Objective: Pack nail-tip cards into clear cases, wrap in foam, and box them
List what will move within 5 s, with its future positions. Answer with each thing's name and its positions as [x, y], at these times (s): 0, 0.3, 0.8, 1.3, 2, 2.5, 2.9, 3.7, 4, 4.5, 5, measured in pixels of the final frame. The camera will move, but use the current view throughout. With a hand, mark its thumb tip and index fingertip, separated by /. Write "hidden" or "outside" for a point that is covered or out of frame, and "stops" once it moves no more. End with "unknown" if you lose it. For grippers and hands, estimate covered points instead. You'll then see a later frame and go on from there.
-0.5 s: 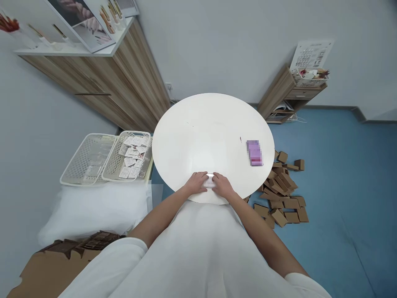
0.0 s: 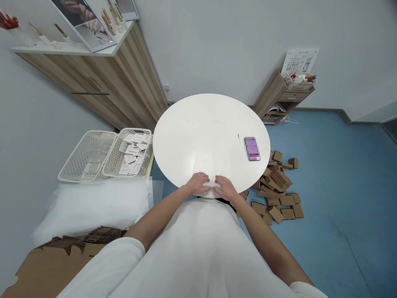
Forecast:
white foam-wrapped nail-tip case: [212, 184] [211, 178] [208, 173] [210, 173] [211, 179] [208, 172] [209, 170] stops
left hand: [210, 189]/[210, 183] [206, 179]/[207, 176] [200, 170]/[198, 174] [198, 167]/[196, 163] [206, 184]/[208, 178] [201, 173]/[199, 175] [195, 173]/[192, 175] [209, 186]/[213, 174] [209, 188]/[212, 174] stops
right hand: [215, 188]/[214, 184] [217, 180]/[216, 176] [220, 171]/[218, 171] [223, 172]/[225, 163] [215, 185]/[214, 180] [217, 172]/[216, 173] [221, 170]/[222, 171] [222, 177]/[231, 171] [219, 177]/[230, 171] [219, 171]/[222, 168] [218, 170]/[227, 166]

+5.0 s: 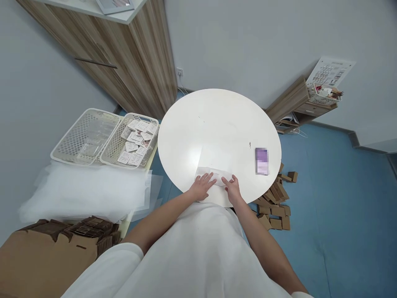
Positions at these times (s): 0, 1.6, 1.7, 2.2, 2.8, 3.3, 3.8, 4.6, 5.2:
white foam-wrapped nail-tip case: [216, 176] [207, 179] [208, 180] [213, 178] [215, 175] [216, 176] [214, 177] [213, 170] [214, 171]
left hand: [207, 195]/[216, 180] [202, 181]/[192, 177] [201, 181]/[195, 178] [209, 183]/[207, 185] [213, 187]/[213, 185] [215, 187]/[214, 177] [214, 190]/[215, 176] [208, 174]/[205, 169] [207, 174]/[206, 171]
right hand: [223, 178]/[233, 175] [217, 187]/[213, 176] [217, 187]/[213, 177] [216, 188]/[213, 177] [216, 177]/[215, 173] [218, 185]/[215, 174] [214, 189]/[212, 175] [218, 176]/[220, 171] [215, 188]/[218, 174]

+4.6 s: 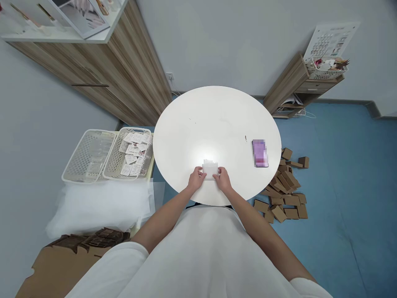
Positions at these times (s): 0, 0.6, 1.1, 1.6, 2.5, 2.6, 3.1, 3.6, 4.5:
white foam-wrapped nail-tip case: [210, 171] [211, 171] [212, 171] [188, 164] [165, 151] stops
left hand: [206, 174]/[203, 170] [205, 175]/[204, 172] [206, 181]/[204, 170] [183, 176]/[182, 165] [161, 162]/[159, 152] [161, 161]/[158, 151] [163, 163]/[155, 152] [164, 186]/[165, 176] [133, 242]/[130, 227]
right hand: [216, 175]/[218, 170] [214, 188]/[216, 174] [215, 181]/[218, 171] unknown

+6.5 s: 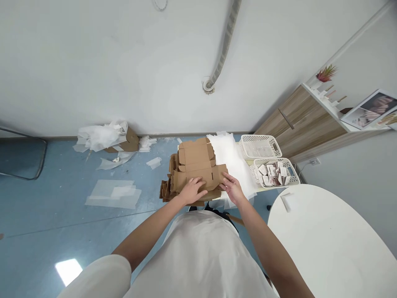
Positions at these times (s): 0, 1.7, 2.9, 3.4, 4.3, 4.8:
brown cardboard mailer box: [198, 168] [265, 206] outside outside outside outside
right hand: [224, 179]/[222, 173] [266, 222]/[257, 220] outside outside outside outside/[334, 291]

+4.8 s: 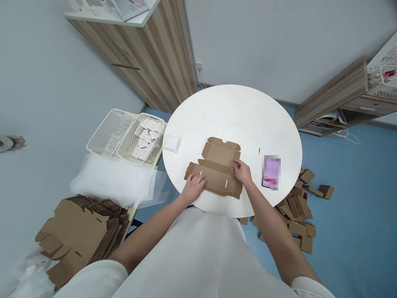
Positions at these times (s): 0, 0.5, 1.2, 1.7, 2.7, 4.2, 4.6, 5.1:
brown cardboard mailer box: [218, 168] [216, 171] [213, 172] [207, 171] [204, 174] stops
left hand: [202, 189]/[208, 183] [202, 184]/[208, 167] [200, 189]/[202, 166] [184, 180]/[181, 169] [186, 183]/[187, 177] [187, 183]/[186, 182] [187, 183]/[185, 181] [189, 194]/[193, 167]
right hand: [236, 167]/[233, 161] [234, 177]/[230, 169] [218, 194]/[219, 173] [211, 194]/[213, 175] [203, 197]/[209, 174] [205, 199]/[211, 173] stops

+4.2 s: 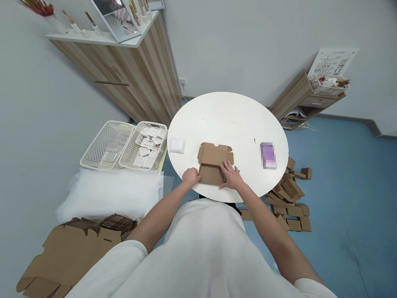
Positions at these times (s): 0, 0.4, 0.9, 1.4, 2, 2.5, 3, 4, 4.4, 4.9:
brown cardboard mailer box: [214, 165] [213, 166] [214, 165] [221, 164] [229, 164] [228, 161] [229, 157] [233, 153] stops
left hand: [199, 178]/[197, 179] [199, 179]/[196, 178] [204, 187]/[203, 162] [212, 183]/[210, 161] [221, 183]/[217, 162] [223, 183]/[213, 171] [223, 181]/[217, 168] [219, 176]/[211, 166] [178, 160]/[175, 155] [174, 154]/[172, 144]
right hand: [220, 189]/[220, 165] [218, 189]/[218, 165] [220, 189]/[219, 165] [240, 176]/[245, 172] [242, 177]/[244, 177] [243, 173]/[244, 173] [246, 171]/[244, 169] [244, 163]/[248, 157] [198, 161]/[199, 160] [180, 149]/[187, 145]

